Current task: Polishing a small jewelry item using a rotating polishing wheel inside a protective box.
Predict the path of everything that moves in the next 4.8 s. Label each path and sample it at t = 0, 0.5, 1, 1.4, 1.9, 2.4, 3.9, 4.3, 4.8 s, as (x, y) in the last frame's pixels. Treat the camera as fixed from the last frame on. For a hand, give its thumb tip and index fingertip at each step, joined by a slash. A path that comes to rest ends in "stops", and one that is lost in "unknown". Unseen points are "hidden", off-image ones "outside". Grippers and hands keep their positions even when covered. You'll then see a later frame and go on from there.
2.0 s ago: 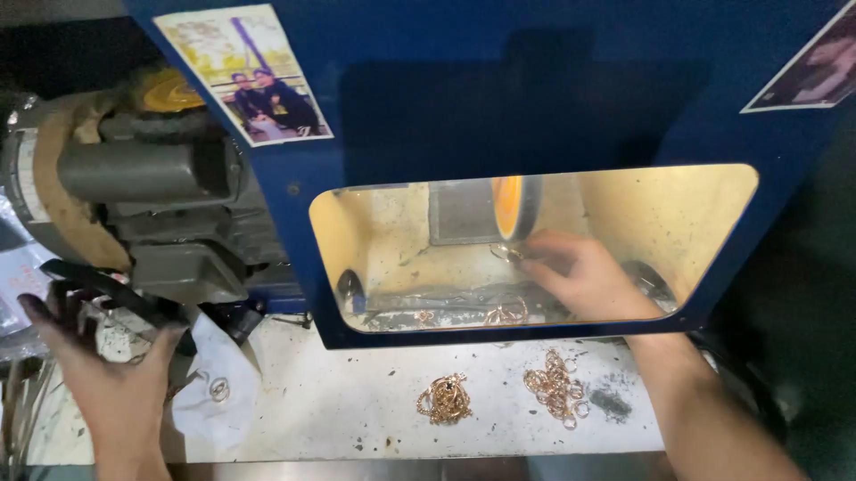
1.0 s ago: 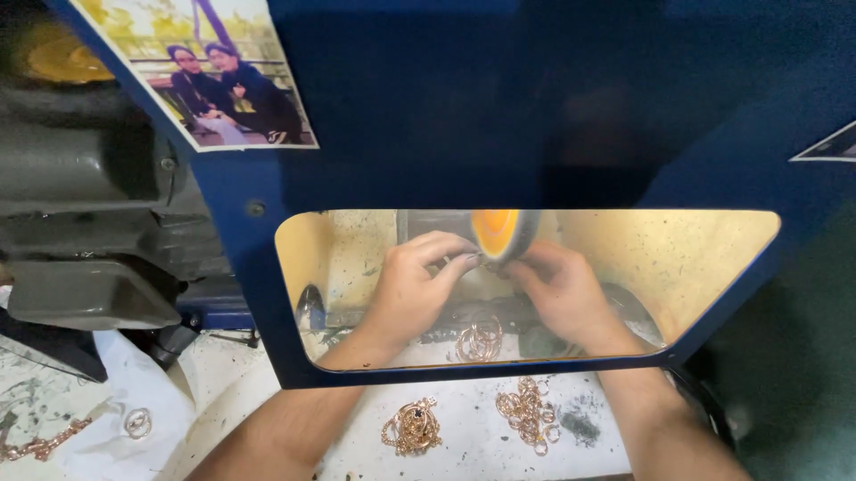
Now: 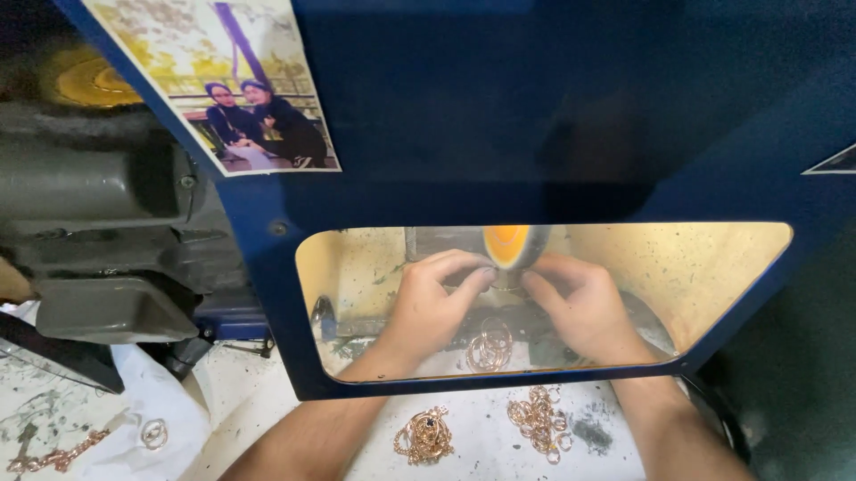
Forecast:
left hand: (491, 268)/(498, 263) (487, 284)/(499, 276) (482, 264)/(492, 263) (490, 282)/(498, 279) (487, 279)/(497, 274) (488, 289)/(498, 282) (490, 274)/(491, 271) (483, 275)/(477, 259) (490, 276)/(490, 268)
right hand: (526, 274)/(517, 270) (521, 290)/(513, 284) (512, 275)/(502, 269) (519, 294)/(514, 279) (507, 287)/(504, 274) (517, 293)/(517, 285) (515, 281)/(501, 280) (493, 299)/(501, 290) (510, 281)/(505, 274)

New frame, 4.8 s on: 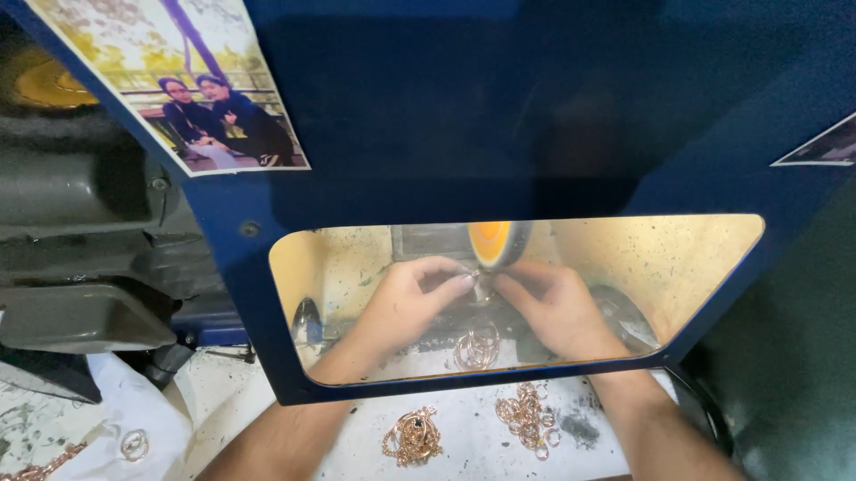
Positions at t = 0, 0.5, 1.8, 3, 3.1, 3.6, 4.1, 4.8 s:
left hand: (471, 273)/(472, 265) (471, 255)/(478, 255) (473, 261)/(479, 254) (465, 257)/(473, 247) (461, 255)/(467, 245) (465, 266)/(473, 260) (463, 259)/(472, 255) (465, 283)/(474, 272)
right hand: (492, 278)/(487, 271) (500, 266)/(489, 275) (508, 260)/(499, 263) (493, 270)/(488, 268) (494, 268)/(491, 263) (494, 277)/(489, 273) (493, 270)/(490, 266) (498, 288)/(500, 281)

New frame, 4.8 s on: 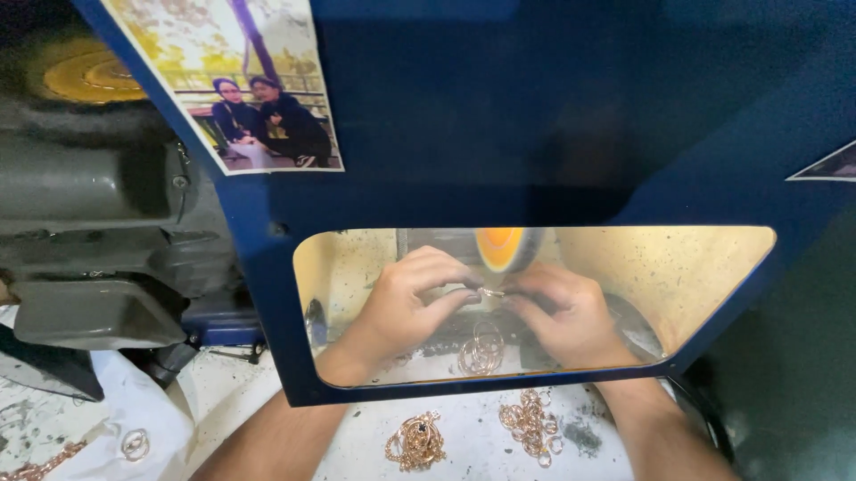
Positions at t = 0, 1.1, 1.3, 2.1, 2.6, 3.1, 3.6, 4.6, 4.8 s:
small gold jewelry hoop: (490, 293) (489, 283) (495, 282) (466, 270) (458, 259) (456, 257) (460, 262) (495, 282) (497, 282)
green polishing compound block: (538, 355) (538, 355) (538, 355) (538, 355) (532, 333) (511, 291) (503, 286) hidden hidden
left hand: (475, 291)/(484, 280) (474, 279)/(483, 271) (480, 273)/(486, 267) (459, 271)/(460, 266) (449, 265)/(452, 260) (446, 264)/(449, 257) (448, 266)/(450, 258) (485, 279)/(488, 270) (485, 273)/(489, 266)
right hand: (506, 296)/(508, 289) (499, 289)/(489, 279) (509, 277)/(499, 272) (503, 333)/(506, 303) (512, 317)/(516, 275) (496, 311)/(505, 273) (494, 304)/(514, 277) (509, 289)/(500, 280) (508, 280)/(502, 271)

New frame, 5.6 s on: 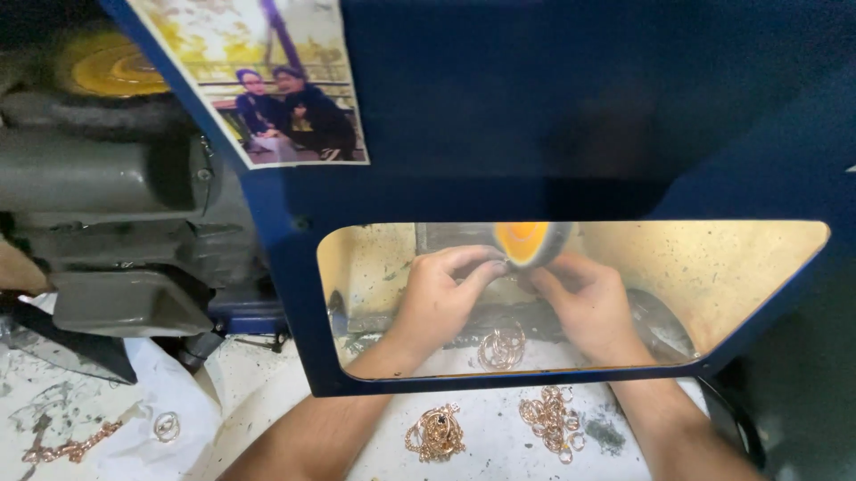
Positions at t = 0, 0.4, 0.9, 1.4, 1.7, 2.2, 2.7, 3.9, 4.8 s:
small gold jewelry hoop: (519, 274) (523, 285) (515, 275) (521, 278) (519, 278) (525, 286) (508, 268) (523, 284) (528, 298)
left hand: (503, 259)/(508, 252) (501, 287)/(512, 276) (496, 259)/(504, 256) (509, 261)/(511, 258) (507, 258)/(510, 254) (503, 280)/(512, 277) (492, 255)/(502, 252) (521, 265)/(519, 266) (520, 282)/(522, 283)
right hand: (526, 271)/(525, 264) (534, 288)/(539, 287) (516, 275)/(507, 267) (533, 267)/(520, 267) (528, 268)/(521, 263) (535, 294)/(540, 295) (516, 274)/(510, 270) (514, 304)/(526, 291) (519, 333)/(532, 321)

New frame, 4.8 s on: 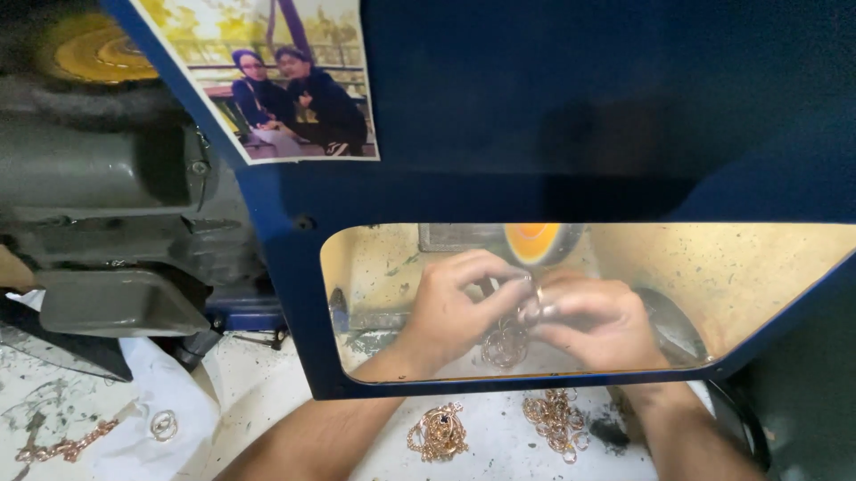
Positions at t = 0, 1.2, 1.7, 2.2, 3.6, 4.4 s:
small gold jewelry hoop: (534, 297) (534, 283) stops
left hand: (526, 281)/(528, 281) (524, 268)/(522, 263) (527, 271)/(529, 267) (523, 270)/(522, 268) (519, 281)/(523, 290) (518, 281)/(520, 297)
right hand: (524, 332)/(537, 320) (526, 306)/(540, 299) (530, 296)/(541, 292) (528, 290)/(531, 280) (519, 313)/(534, 289) (530, 290)/(538, 278)

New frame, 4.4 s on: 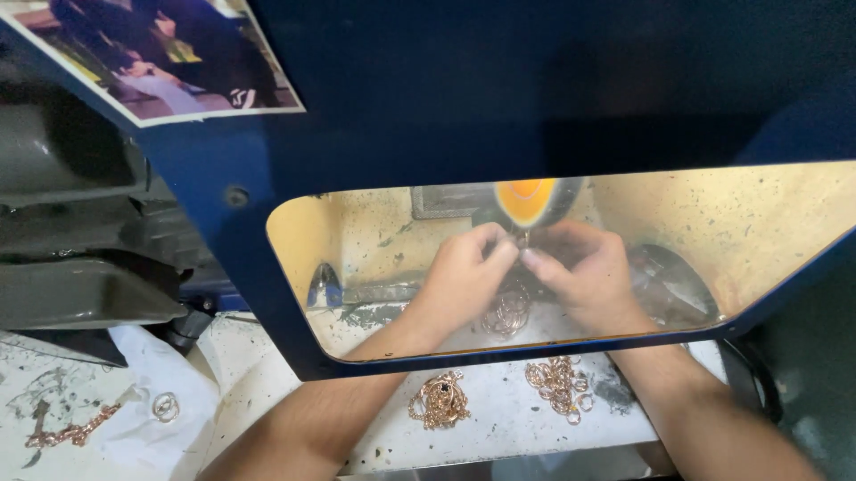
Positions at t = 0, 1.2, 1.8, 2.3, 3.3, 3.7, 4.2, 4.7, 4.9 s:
small gold jewelry hoop: (523, 243) (523, 261) (509, 232) (517, 240) (509, 233) (522, 237) (515, 234) stops
left hand: (510, 245)/(514, 261) (505, 250)/(512, 225) (493, 220)/(501, 216) (501, 241)/(510, 236) (485, 218)/(496, 210) (505, 231)/(511, 222) (497, 229)/(506, 220) stops
right hand: (523, 254)/(533, 241) (537, 277)/(541, 253) (523, 229)/(520, 225) (529, 241)/(525, 231) (520, 233)/(516, 223) (532, 226)/(532, 215) (529, 225)/(525, 216) (519, 222)/(524, 215) (527, 234)/(523, 222)

